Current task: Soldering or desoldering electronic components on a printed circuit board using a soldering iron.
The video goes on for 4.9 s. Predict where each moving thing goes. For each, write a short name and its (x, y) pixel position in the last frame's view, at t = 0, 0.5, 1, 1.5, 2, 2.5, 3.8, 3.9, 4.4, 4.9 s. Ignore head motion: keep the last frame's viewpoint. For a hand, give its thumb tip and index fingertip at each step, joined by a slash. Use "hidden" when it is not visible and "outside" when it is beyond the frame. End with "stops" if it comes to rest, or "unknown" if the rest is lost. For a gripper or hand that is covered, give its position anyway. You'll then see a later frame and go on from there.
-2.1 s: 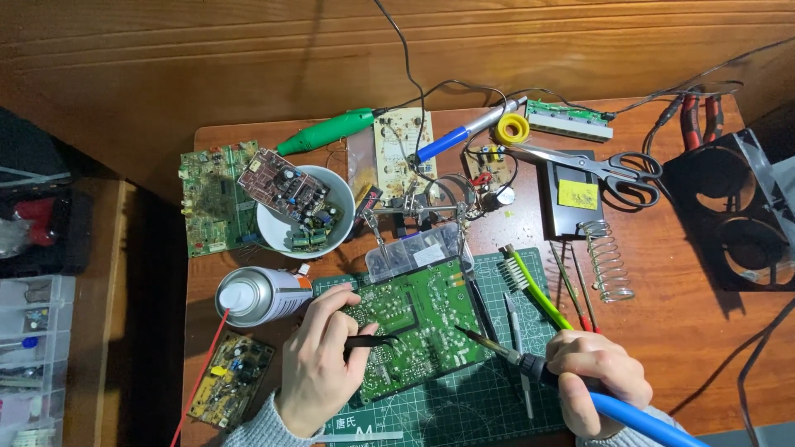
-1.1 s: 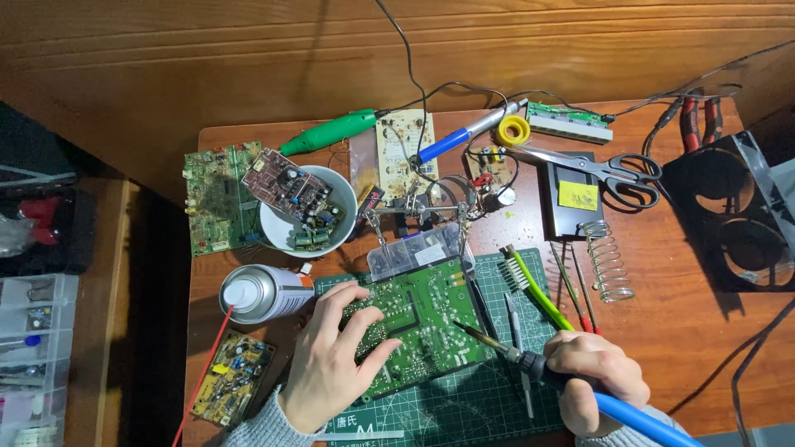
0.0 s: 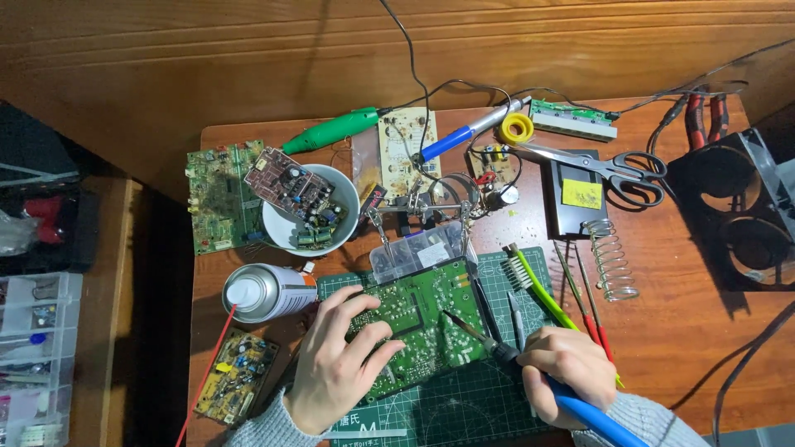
blue-handled soldering iron: (547, 384) (547, 384) (537, 392) (540, 392) (544, 384) (543, 383) (558, 413) (561, 412) (571, 410) (580, 420)
left hand: (401, 344)/(384, 333) (402, 345)/(385, 335) (403, 346)/(386, 333) (401, 346)/(384, 331) (401, 346)/(384, 331) (400, 344)/(384, 331) (320, 348)/(325, 341) (319, 352)/(324, 345) (441, 410)/(438, 422) (420, 387)/(406, 335)
right hand: (527, 363)/(523, 368) (526, 362)/(522, 367) (520, 375)/(513, 372) (525, 374)/(519, 374) (529, 364)/(525, 371) (526, 362)/(523, 372) (540, 389)/(530, 391) (541, 392)/(532, 390) (548, 388)/(539, 384) (566, 405)/(544, 399)

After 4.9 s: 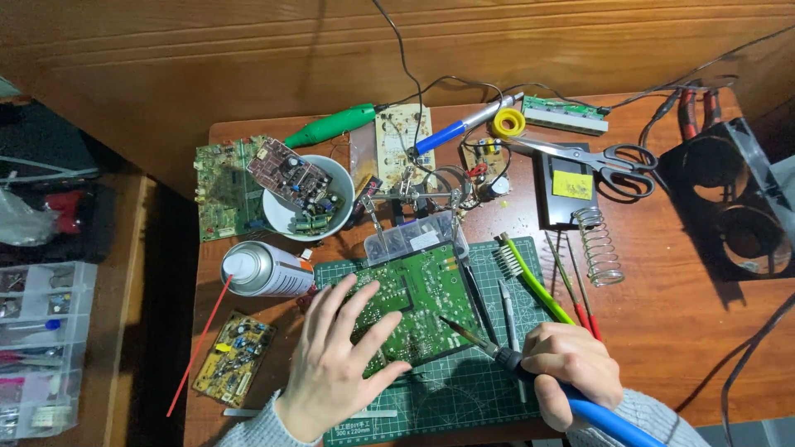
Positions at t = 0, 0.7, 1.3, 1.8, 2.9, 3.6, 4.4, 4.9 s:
blue-handled soldering iron: (555, 387) (524, 386) (521, 388) (521, 389) (524, 385) stops
right hand: (541, 372)/(524, 371) (505, 369)/(503, 375) (511, 388)/(499, 376) (502, 371)/(497, 375) (509, 368)/(505, 375) (510, 361)/(506, 375) stops

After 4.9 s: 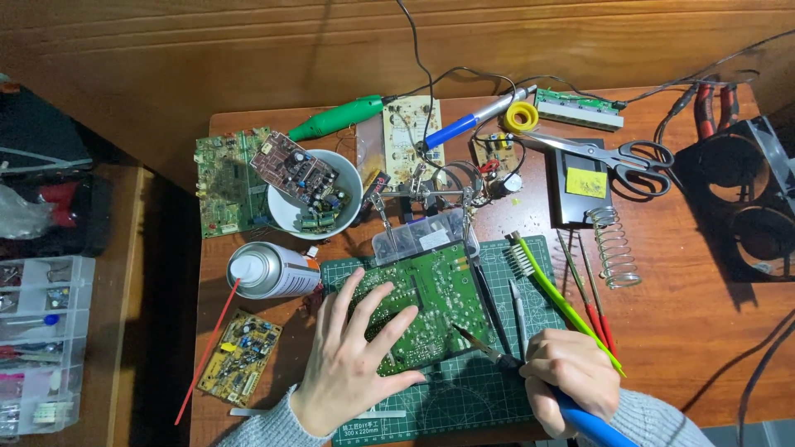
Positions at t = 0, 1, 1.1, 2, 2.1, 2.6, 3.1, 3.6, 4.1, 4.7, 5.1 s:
blue-handled soldering iron: (547, 392) (545, 392) (548, 393) (547, 392) (547, 391) (547, 390) (547, 390) (548, 391) (552, 392) (564, 391) (555, 390)
right hand: (532, 370)/(527, 381) (529, 366)/(524, 378) (536, 373)/(525, 378) (530, 366)/(525, 375) (535, 368)/(529, 378) (531, 365)/(524, 374) (529, 368)/(525, 374) (533, 368)/(532, 379) (533, 366)/(532, 377) (548, 372)/(542, 381) (536, 366)/(536, 378)

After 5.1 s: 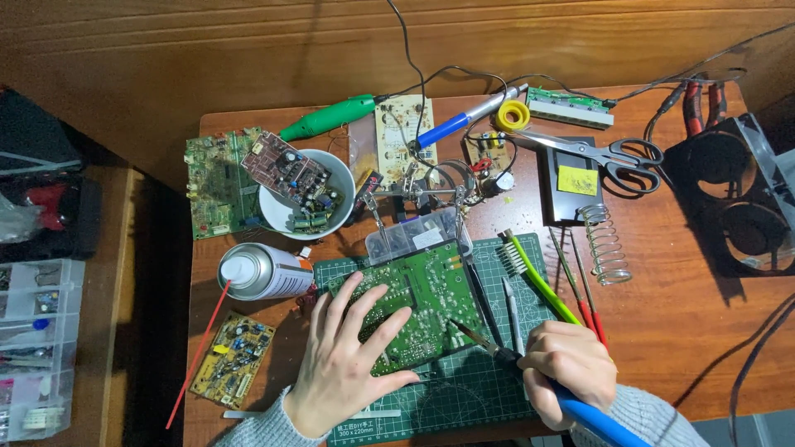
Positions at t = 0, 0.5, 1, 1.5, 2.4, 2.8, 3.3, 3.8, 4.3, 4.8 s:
blue-handled soldering iron: (547, 387) (548, 389) (547, 388) (547, 389) (554, 386) (554, 387) (562, 392) (571, 393) (567, 396) (543, 387)
right hand: (527, 364)/(528, 376) (533, 369)/(533, 383) (530, 368)/(532, 381) (528, 368)/(531, 382) (529, 365)/(530, 377) (530, 362)/(528, 375) (532, 365)/(529, 376) (544, 366)/(540, 377) (541, 373)/(535, 383) (519, 373)/(512, 367)

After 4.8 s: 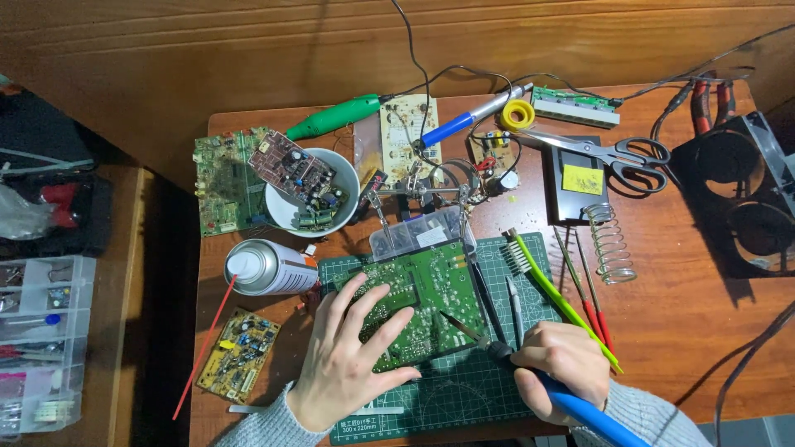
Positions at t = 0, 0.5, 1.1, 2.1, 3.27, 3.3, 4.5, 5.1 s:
left hand: (419, 376)/(408, 310) (419, 375)/(406, 310) (417, 375)/(405, 311) (404, 342)/(387, 301) (413, 362)/(394, 305) stops

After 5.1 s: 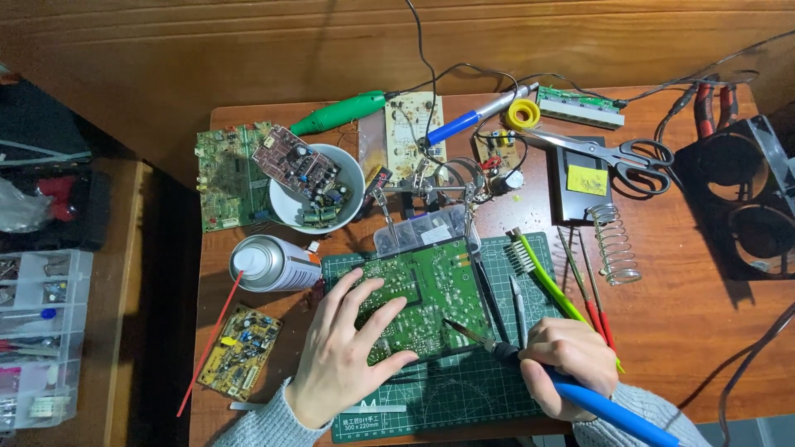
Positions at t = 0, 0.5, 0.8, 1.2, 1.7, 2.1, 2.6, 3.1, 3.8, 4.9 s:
blue-handled soldering iron: (556, 384) (559, 383) (571, 387) (576, 389) (575, 388) (576, 389) (578, 396) (577, 393) stops
right hand: (525, 359)/(525, 367) (524, 357)/(528, 366) (539, 358)/(541, 366) (546, 360)/(547, 372) (546, 358)/(544, 370) (545, 363)/(543, 373) (545, 367)/(544, 379) (545, 365)/(544, 377) (545, 366)/(542, 376) (533, 371)/(535, 377)

